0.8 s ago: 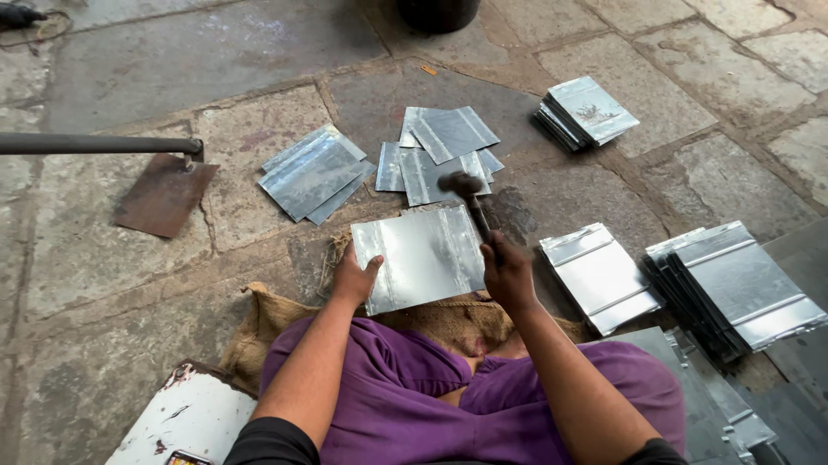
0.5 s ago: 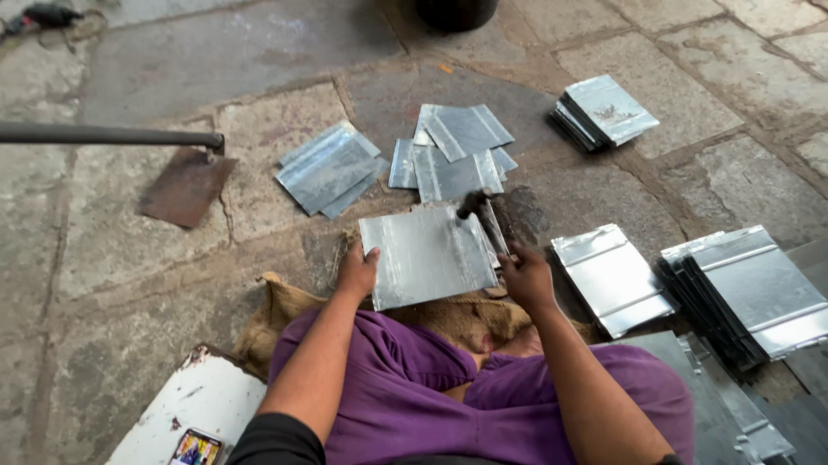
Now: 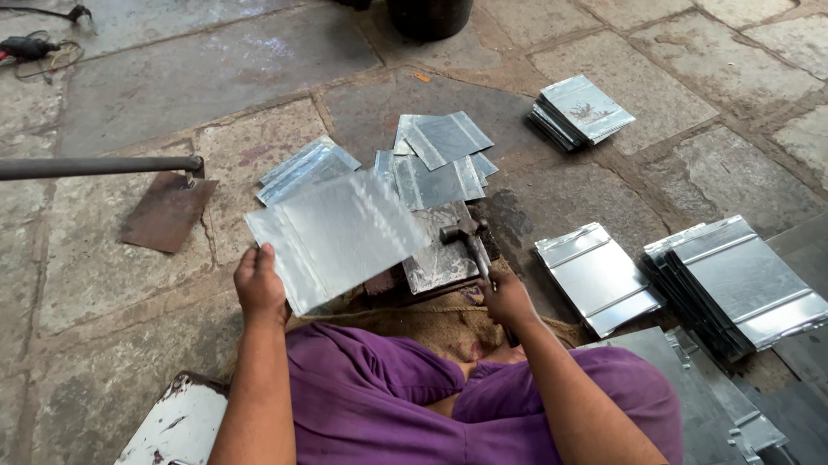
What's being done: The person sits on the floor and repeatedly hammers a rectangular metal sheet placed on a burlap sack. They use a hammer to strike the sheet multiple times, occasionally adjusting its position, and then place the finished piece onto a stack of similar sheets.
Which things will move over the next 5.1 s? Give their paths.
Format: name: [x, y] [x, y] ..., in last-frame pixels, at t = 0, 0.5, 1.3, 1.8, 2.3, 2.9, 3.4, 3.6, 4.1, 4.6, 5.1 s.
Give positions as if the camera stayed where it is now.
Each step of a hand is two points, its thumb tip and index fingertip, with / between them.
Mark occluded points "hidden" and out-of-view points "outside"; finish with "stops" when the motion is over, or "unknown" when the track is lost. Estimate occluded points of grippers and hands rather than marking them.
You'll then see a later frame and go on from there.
metal sheet with flattened edges: [336, 239] [431, 151] stops
plain metal sheet: [660, 368] [660, 368] [660, 368] [660, 368] [660, 368] [660, 368] [669, 372] [670, 371] [759, 385] [778, 463] [778, 463]
ribbed metal sheet: hidden hidden hidden hidden hidden hidden hidden hidden [696, 378] [696, 378] [672, 373]
left hand: [267, 242]/[277, 248] [379, 192]/[350, 177] [353, 337]/[327, 329] [375, 377]/[349, 333] [428, 372]/[423, 348] [426, 371]/[421, 347] [430, 368]/[425, 341] [434, 367]/[430, 341] [433, 371]/[431, 346] [436, 376]/[431, 350] [433, 378]/[428, 353]
right hand: [478, 281]/[482, 277] [472, 286]/[486, 255] [491, 269]/[494, 255] [553, 228]/[561, 215] [681, 340]/[697, 339] [671, 388]/[692, 381] [672, 377]/[675, 381] [692, 374]/[694, 377] [807, 395]/[804, 397] [817, 389]/[820, 391] [647, 342]/[665, 329]

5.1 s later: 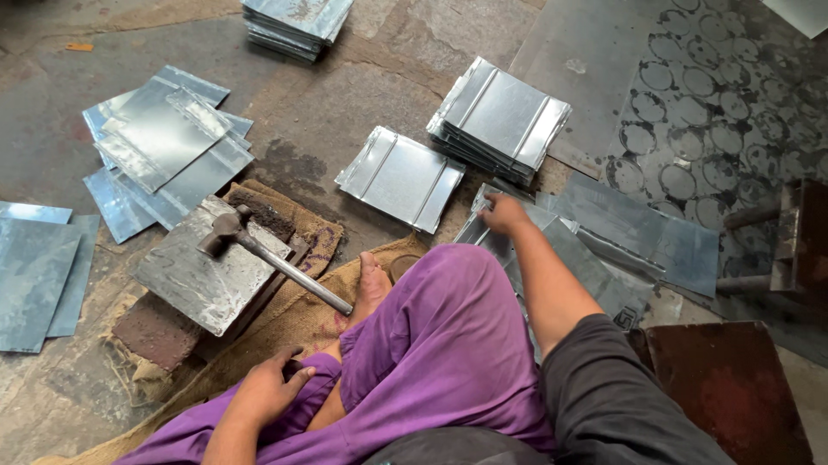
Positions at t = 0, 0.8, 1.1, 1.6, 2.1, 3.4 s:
ribbed metal sheet: [492, 242] [518, 231] [540, 193] [458, 169] [420, 201] [331, 246]
left hand: [312, 369]/[297, 347] [309, 361]/[294, 338] [306, 358]/[292, 336] [308, 360]/[291, 341] [312, 367]/[296, 345] [316, 344]/[307, 328]
right hand: [476, 212]/[484, 193] [538, 186]/[539, 186] [574, 158]/[575, 160] [488, 112]/[486, 112] [447, 161]/[458, 155] [435, 177]/[431, 171]

